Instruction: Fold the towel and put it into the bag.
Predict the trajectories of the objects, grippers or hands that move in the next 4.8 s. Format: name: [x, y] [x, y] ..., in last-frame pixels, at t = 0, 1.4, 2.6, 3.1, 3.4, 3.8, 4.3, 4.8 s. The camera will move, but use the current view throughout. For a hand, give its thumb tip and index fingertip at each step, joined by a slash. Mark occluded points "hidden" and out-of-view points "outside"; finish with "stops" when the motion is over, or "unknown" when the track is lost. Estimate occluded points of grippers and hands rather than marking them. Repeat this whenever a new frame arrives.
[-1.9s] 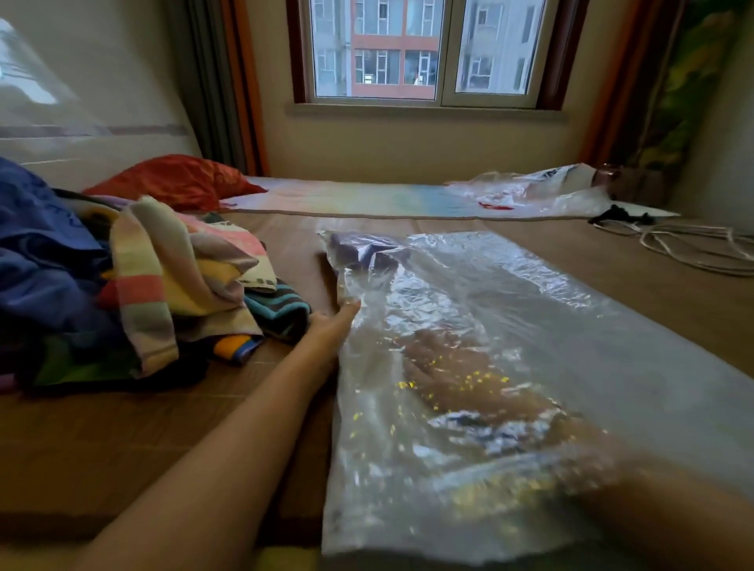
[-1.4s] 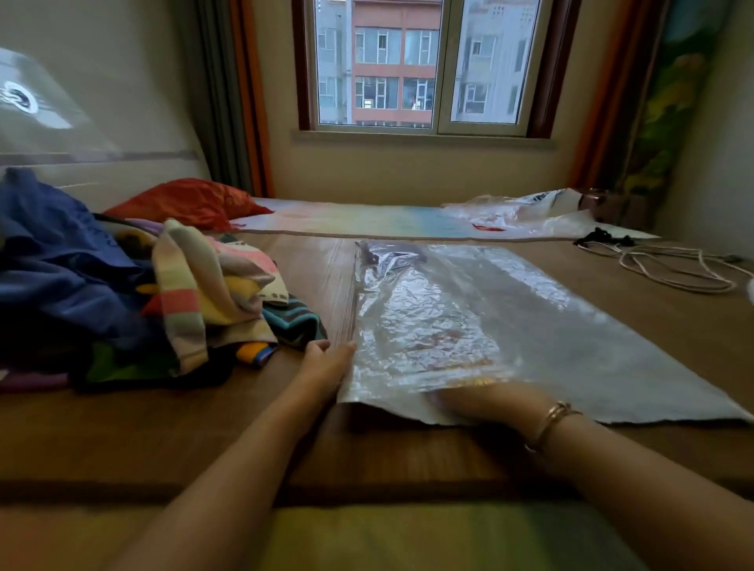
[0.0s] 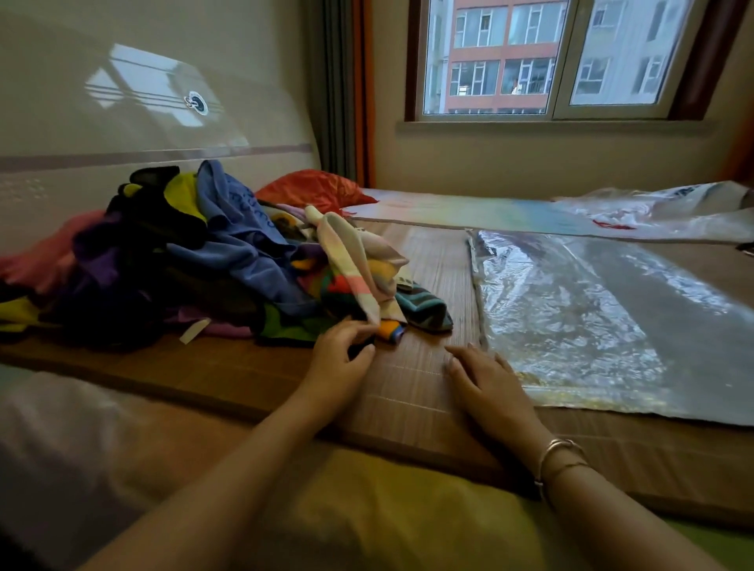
multicolored striped towel: [356, 271] [432, 419] [465, 326] [570, 283] [506, 358] [490, 369] [505, 423] [508, 439]
left hand: [371, 342]/[381, 322] [360, 329]/[313, 321] [328, 197]/[350, 203] outside [327, 79]/[333, 35] [386, 263]/[372, 215] [644, 535]/[629, 486] [640, 535]/[667, 503]
right hand: [450, 355]/[442, 344] [460, 367]/[450, 383] [579, 99]/[570, 93] unknown

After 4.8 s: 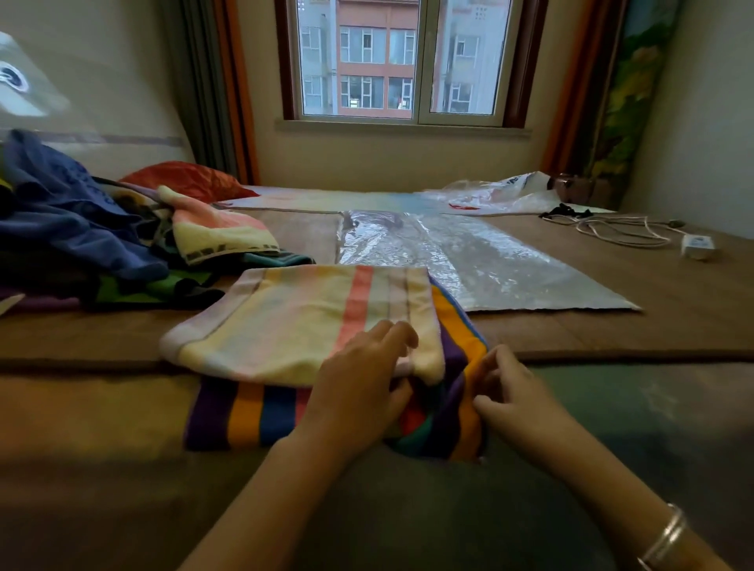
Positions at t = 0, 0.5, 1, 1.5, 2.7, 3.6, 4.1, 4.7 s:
multicolored striped towel: [330, 341] [326, 342] [303, 339] [293, 344] [331, 224] [354, 230] [346, 327] [351, 380]
left hand: [408, 375]/[421, 345] [397, 334]/[398, 338] [379, 331]/[371, 327] [390, 343]/[391, 324] [279, 74]/[267, 113] outside [180, 215]/[170, 192] [210, 287]/[191, 279]
right hand: [471, 399]/[473, 381] [469, 372]/[461, 368] [410, 337]/[412, 348] [382, 324]/[409, 337] outside outside [443, 170]/[438, 180] [397, 279]/[417, 261]

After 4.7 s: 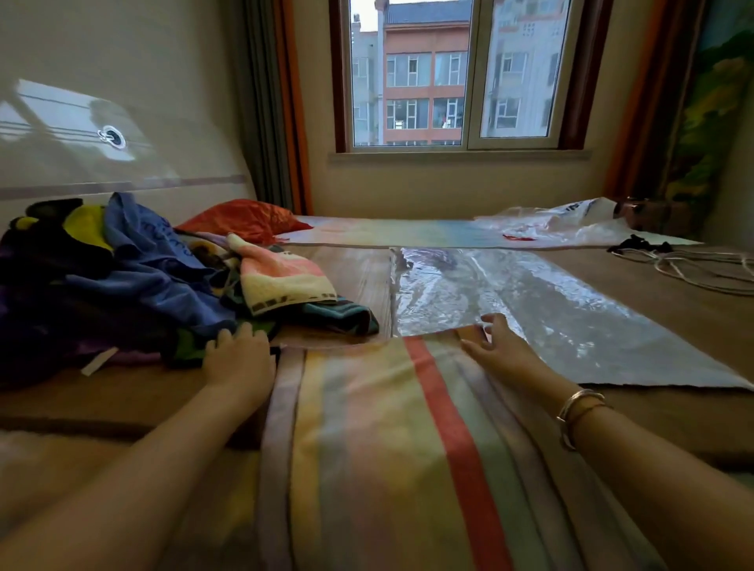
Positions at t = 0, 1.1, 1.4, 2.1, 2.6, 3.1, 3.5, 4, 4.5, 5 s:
multicolored striped towel: [412, 453] [413, 476] [409, 480] [406, 529] [398, 482] [398, 486] [413, 519] [402, 545] [380, 556] [449, 519]
left hand: [276, 349]/[259, 339] outside/[400, 528] outside/[409, 499] [262, 494]/[260, 467] [287, 415]/[251, 406] [274, 474]/[251, 493] [268, 473]/[279, 475] [392, 502]/[403, 471] [373, 477]/[386, 457] [367, 484]/[397, 482]
right hand: [461, 344]/[480, 321] outside/[504, 518] [586, 553]/[566, 527] [586, 450]/[578, 464] [505, 392]/[531, 394] [522, 451]/[583, 423] [549, 458]/[524, 462] [405, 511]/[394, 489] [397, 524]/[335, 490] [500, 516]/[487, 469]

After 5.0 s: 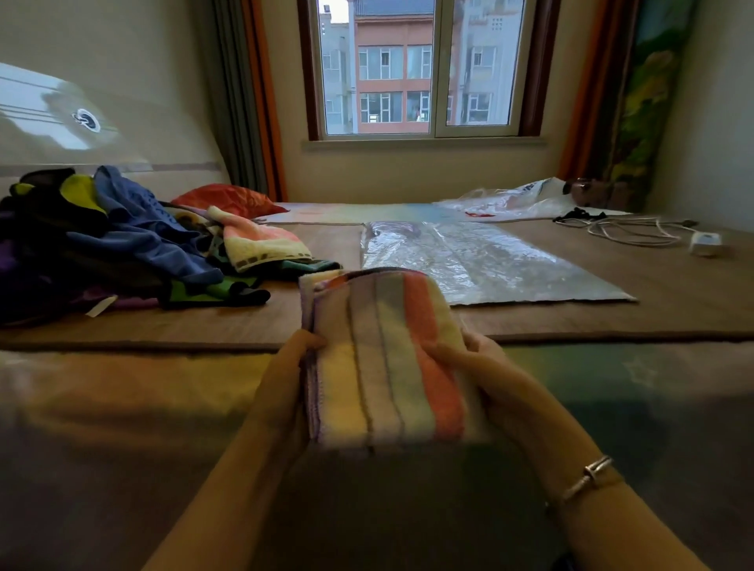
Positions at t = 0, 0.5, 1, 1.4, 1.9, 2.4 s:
clear plastic storage bag: [471, 259] [471, 259] [459, 246] [465, 248] [483, 230] [477, 239]
multicolored striped towel: [389, 359] [475, 282] [531, 309] [519, 322] [487, 309] [435, 284]
left hand: [330, 338]/[351, 335] [382, 269]/[394, 256] [439, 299]/[434, 295] [425, 276]/[429, 280] [418, 244]/[423, 238] [397, 259]/[401, 257]
right hand: [420, 348]/[419, 337] [492, 264]/[479, 240] [523, 263]/[506, 260] [492, 280]/[478, 274] [460, 249]/[454, 255] [416, 277]/[431, 264]

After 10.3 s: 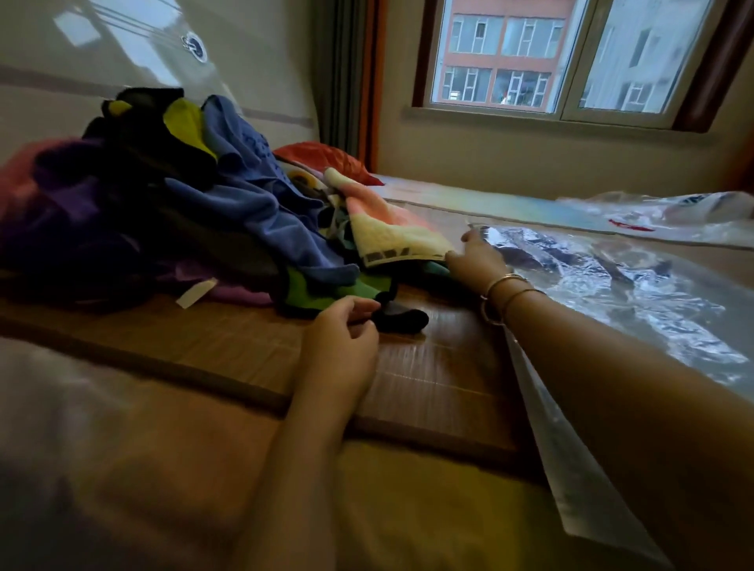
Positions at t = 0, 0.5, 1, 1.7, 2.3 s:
cream towel with pink band: [386, 226] [387, 225] [512, 198] outside outside
left hand: [369, 317]/[378, 296] [369, 316]/[383, 295] [405, 332]/[423, 302] unknown
right hand: [448, 253]/[462, 241] [440, 245]/[441, 242] [595, 167]/[595, 168] unknown

